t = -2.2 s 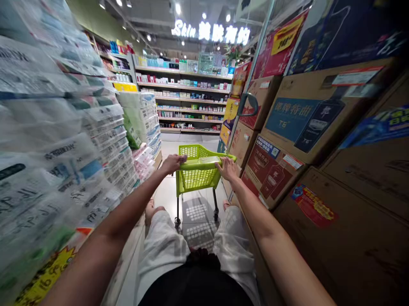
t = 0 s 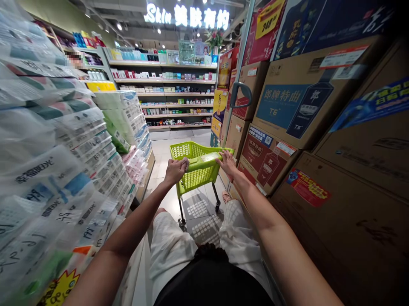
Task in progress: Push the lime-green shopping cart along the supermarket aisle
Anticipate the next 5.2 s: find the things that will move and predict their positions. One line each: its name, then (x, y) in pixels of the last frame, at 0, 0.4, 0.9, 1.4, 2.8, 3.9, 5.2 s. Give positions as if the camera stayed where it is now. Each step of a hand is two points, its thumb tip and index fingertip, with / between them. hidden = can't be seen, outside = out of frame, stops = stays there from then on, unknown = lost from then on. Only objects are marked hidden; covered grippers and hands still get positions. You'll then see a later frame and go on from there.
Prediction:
small grey-purple cloth: (185, 165) (187, 166) (181, 164) (181, 162) (180, 176) hidden (175, 163)
left hand: (185, 162)/(187, 166) (186, 170)/(189, 167) (182, 164)/(184, 166) (184, 161)/(185, 164) (174, 169)/(178, 171) unknown
right hand: (217, 157)/(218, 153) (217, 157)/(218, 153) (214, 157)/(216, 153) (214, 158)/(213, 154) stops

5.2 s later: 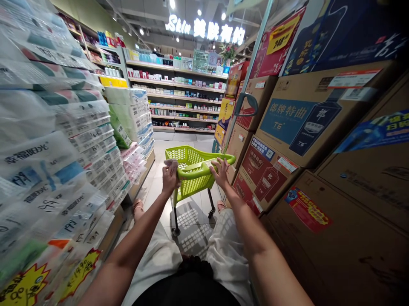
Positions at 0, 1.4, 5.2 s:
lime-green shopping cart: (192, 173) (191, 178) (182, 178)
small grey-purple cloth: (171, 166) (182, 173) hidden
left hand: (177, 166)/(178, 168) (184, 170)/(186, 170) unknown
right hand: (211, 167)/(210, 164) (223, 166)/(219, 164) (213, 168)/(209, 173)

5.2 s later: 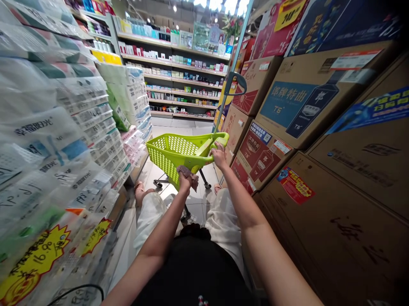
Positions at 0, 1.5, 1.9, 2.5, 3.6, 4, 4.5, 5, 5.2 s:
small grey-purple cloth: hidden hidden (184, 179) (186, 161) (181, 153) (185, 156) (188, 156) (175, 156) (193, 157)
right hand: (212, 149)/(208, 154) (209, 149)/(206, 154) (210, 149)/(206, 155) (210, 149)/(206, 153) (197, 160)/(198, 158) (206, 157)/(207, 156) (214, 156)/(214, 156) stops

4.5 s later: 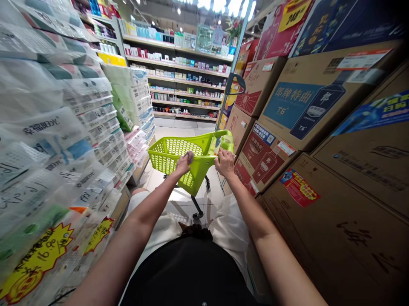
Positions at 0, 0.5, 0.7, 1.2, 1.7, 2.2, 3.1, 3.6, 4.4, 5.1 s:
small grey-purple cloth: (190, 157) (177, 157) (194, 158) (194, 160) (192, 165) (181, 166) (149, 168) (167, 164) (180, 165) (207, 178)
left hand: (187, 168)/(188, 156) (177, 167)/(177, 158) (190, 169)/(192, 156) (190, 171)/(192, 160) (185, 175)/(188, 164) (174, 175)/(177, 164) (163, 175)/(154, 168) (169, 174)/(163, 163) (190, 174)/(184, 163) (210, 178)/(213, 176)
right hand: (216, 157)/(216, 157) (216, 159)/(217, 158) (218, 158)/(218, 158) (212, 165)/(211, 158) (208, 169)/(208, 159) (208, 170)/(207, 160) (213, 172)/(213, 163) (211, 173)/(210, 162) (225, 168)/(223, 158) (232, 167)/(229, 156)

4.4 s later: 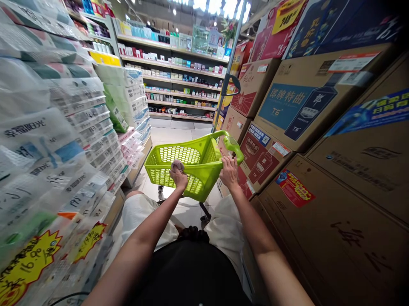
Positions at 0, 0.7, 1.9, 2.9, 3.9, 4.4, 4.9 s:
small grey-purple cloth: (177, 167) (204, 179) (194, 181) (168, 178) (142, 173) (144, 180) (182, 170)
left hand: (187, 175)/(181, 164) (207, 179)/(210, 177) (193, 184)/(197, 182) (166, 181)/(171, 177) (150, 175)/(144, 173) (151, 178)/(144, 171) (178, 177)/(179, 169)
right hand: (222, 169)/(220, 159) (229, 168)/(226, 157) (227, 170)/(225, 159) (199, 174)/(193, 165) (194, 176)/(189, 167) (196, 176)/(189, 166) (202, 174)/(197, 166)

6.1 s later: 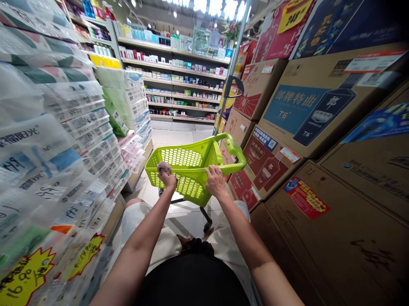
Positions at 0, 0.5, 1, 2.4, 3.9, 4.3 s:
small grey-purple cloth: (163, 167) (172, 169) (182, 170) (170, 181) (160, 187) (159, 183)
right hand: (209, 179)/(204, 169) (206, 176)/(203, 168) (209, 175)/(207, 171) (206, 179)/(201, 172) (194, 196)/(185, 187) (196, 197)/(186, 191)

